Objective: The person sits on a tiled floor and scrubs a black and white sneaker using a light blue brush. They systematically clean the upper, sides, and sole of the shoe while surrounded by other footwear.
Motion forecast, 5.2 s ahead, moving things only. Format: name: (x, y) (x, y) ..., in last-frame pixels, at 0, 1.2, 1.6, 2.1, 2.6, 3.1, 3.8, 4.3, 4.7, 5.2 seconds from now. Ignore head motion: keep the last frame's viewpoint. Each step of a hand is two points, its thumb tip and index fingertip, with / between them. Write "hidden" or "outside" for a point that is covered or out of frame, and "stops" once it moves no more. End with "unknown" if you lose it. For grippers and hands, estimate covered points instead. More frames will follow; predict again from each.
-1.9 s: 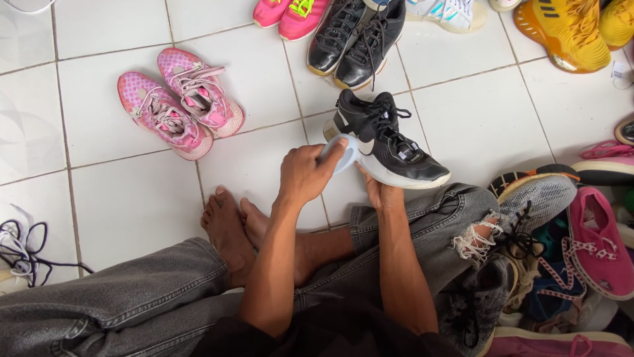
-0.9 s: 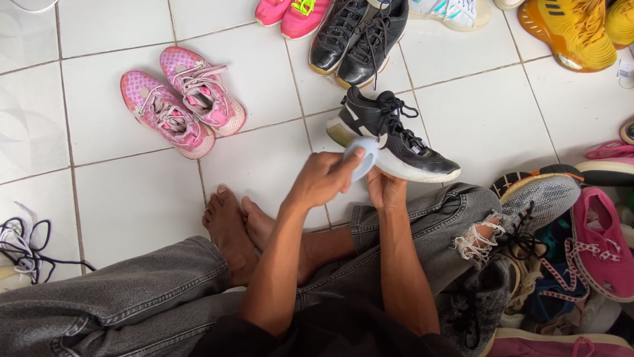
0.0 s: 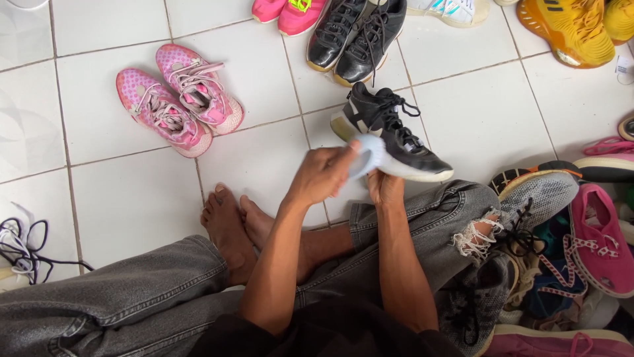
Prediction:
black and white sneaker: (391, 137) (364, 138) (358, 137) (358, 145) (348, 143) (373, 134) (379, 129) (377, 141) (393, 133) (404, 136)
light blue scrub brush: (365, 156) (372, 168) (370, 166) (347, 166) (366, 169) (357, 160) (370, 161) (336, 134) (355, 166) (347, 159)
left hand: (356, 144)/(344, 186) (373, 157)/(359, 184) (372, 154)/(352, 183) (348, 155)/(327, 180) (376, 166)/(347, 186) (354, 156)/(336, 185) (359, 164)/(348, 188) (331, 137)/(326, 170) (350, 160)/(326, 189) (349, 149)/(320, 177)
right hand: (375, 161)/(385, 136) (371, 150)/(377, 128) (371, 150)/(375, 129) (376, 148)/(378, 128) (376, 149)/(375, 132) (381, 146)/(379, 129) (387, 139)/(382, 125) (400, 148)/(390, 138) (422, 142)/(384, 120) (424, 141)/(401, 120)

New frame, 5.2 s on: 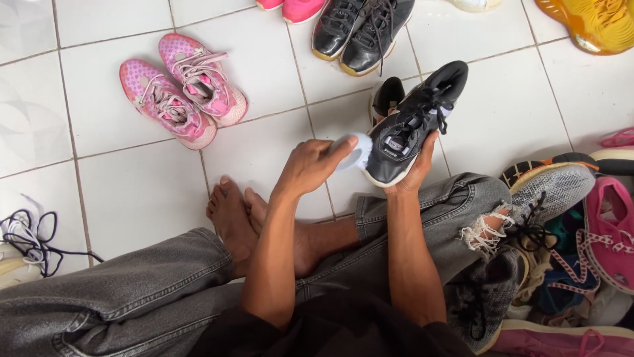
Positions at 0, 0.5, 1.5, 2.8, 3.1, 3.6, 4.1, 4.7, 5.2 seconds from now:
black and white sneaker: (412, 127) (408, 122) (405, 118) (364, 143) (363, 140) (368, 116) (373, 130) (379, 133) (372, 136)
light blue scrub brush: (353, 152) (356, 164) (361, 176) (353, 123) (349, 132) (351, 141) (340, 119) (343, 136) (336, 139)
left hand: (354, 142)/(325, 171) (363, 154)/(327, 179) (374, 168)/(343, 195) (362, 129)/(337, 161) (357, 131)/(336, 164) (357, 137)/(332, 172) (335, 115)/(329, 152) (336, 118)/(330, 157) (328, 121)/(319, 160)
right hand: (433, 132)/(409, 110) (419, 126)/(399, 112) (419, 127)/(396, 115) (385, 127)/(360, 127) (373, 131)/(359, 125) (360, 147)/(383, 116) (343, 159)/(357, 132) (406, 148)/(395, 118) (376, 154)/(398, 118)

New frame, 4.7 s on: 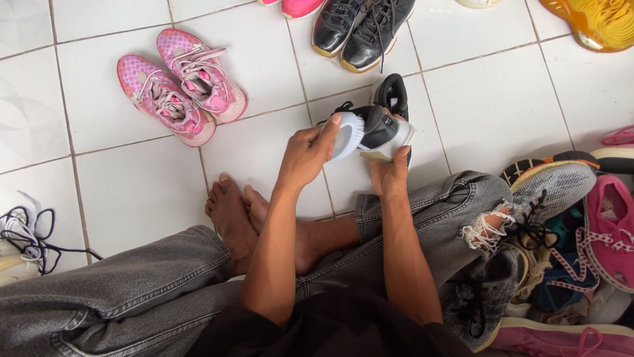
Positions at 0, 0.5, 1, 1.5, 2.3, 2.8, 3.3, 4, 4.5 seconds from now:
black and white sneaker: (379, 132) (373, 135) (369, 138) (367, 142) (373, 141) (369, 120) (380, 103) (357, 133) (356, 157)
light blue scrub brush: (344, 135) (336, 137) (341, 139) (338, 148) (351, 134) (357, 159) (381, 164) (314, 140) (322, 145)
left hand: (336, 117)/(330, 156) (328, 120)/(320, 159) (352, 130)/(318, 161) (339, 127)/(320, 160) (351, 128)/(339, 157) (360, 164)/(331, 182) (394, 171)/(352, 190) (308, 129)/(302, 161) (328, 146)/(319, 139)
right hand: (407, 147)/(395, 117) (377, 153)/(399, 117) (371, 165)/(389, 122) (375, 175)/(382, 127) (404, 133)/(387, 129) (399, 144)/(382, 121) (394, 152)/(403, 112) (360, 159)/(394, 114) (357, 187)/(400, 122)

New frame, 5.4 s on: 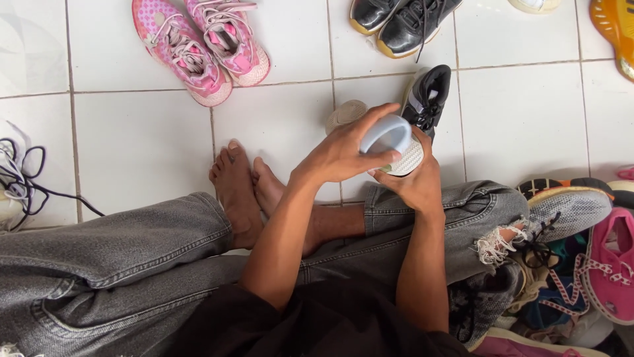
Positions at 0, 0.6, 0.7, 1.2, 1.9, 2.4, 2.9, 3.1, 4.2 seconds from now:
black and white sneaker: (381, 145) (389, 151) (372, 133) (383, 138) (400, 147) stops
light blue scrub brush: (386, 140) (385, 136) (412, 149) (378, 125) (385, 137) (354, 125) (359, 128) stops
left hand: (398, 160)/(398, 106) (397, 153)/(397, 110) (422, 172)/(432, 124) (391, 148)/(396, 87) (399, 150)/(397, 108) (363, 133)/(350, 102) (371, 139)/(364, 103) (370, 135)/(359, 103) (372, 141)/(367, 107)
right hand: (370, 175)/(410, 128) (372, 178)/(408, 132) (377, 174)/(404, 137) (363, 154)/(393, 110) (386, 171)/(421, 123) (384, 170)/(419, 129) (385, 170)/(425, 132) (385, 172)/(416, 127) (392, 165)/(422, 127)

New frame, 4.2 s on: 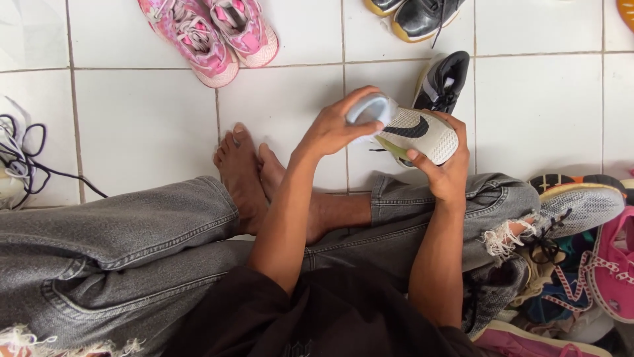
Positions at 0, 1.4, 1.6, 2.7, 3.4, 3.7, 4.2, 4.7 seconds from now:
light blue scrub brush: (369, 115) (342, 111) (359, 104) (382, 112) (357, 116) (337, 120) (345, 120) (336, 117)
left hand: (384, 127)/(379, 91) (353, 106)/(338, 88) (374, 108)/(358, 77) (397, 120)/(384, 87) (363, 131)/(357, 101) (350, 129)/(338, 104) (357, 131)/(348, 104) (348, 122)/(339, 103)
right hand: (404, 152)/(437, 113) (424, 144)/(424, 118) (427, 144)/(427, 118) (430, 138)/(424, 118) stops

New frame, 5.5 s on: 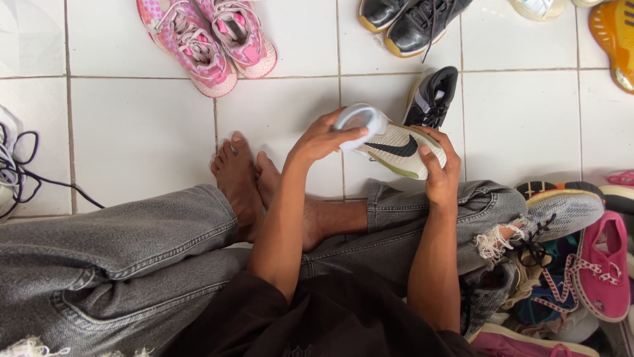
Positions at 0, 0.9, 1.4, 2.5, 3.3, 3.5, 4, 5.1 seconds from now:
black and white sneaker: (394, 146) (392, 149) (394, 142) (397, 146) (379, 136) (402, 146) (402, 145) (376, 132)
light blue scrub brush: (357, 126) (362, 120) (359, 135) (369, 121) (432, 153) (383, 128) (374, 130) (430, 149)
left hand: (372, 131)/(362, 106) (375, 130)/(365, 103) (372, 149)/(362, 118) (383, 129)/(368, 105) (445, 173)/(443, 129) (401, 132)/(381, 108) (393, 133)/(376, 110) (445, 168)/(440, 127)
right hand: (424, 147)/(419, 128) (415, 148)/(412, 131) (427, 142)/(417, 128) (451, 140)/(416, 127) (450, 156)/(414, 158) (464, 147)/(420, 130) (456, 138)/(422, 127) (445, 146)/(416, 143)

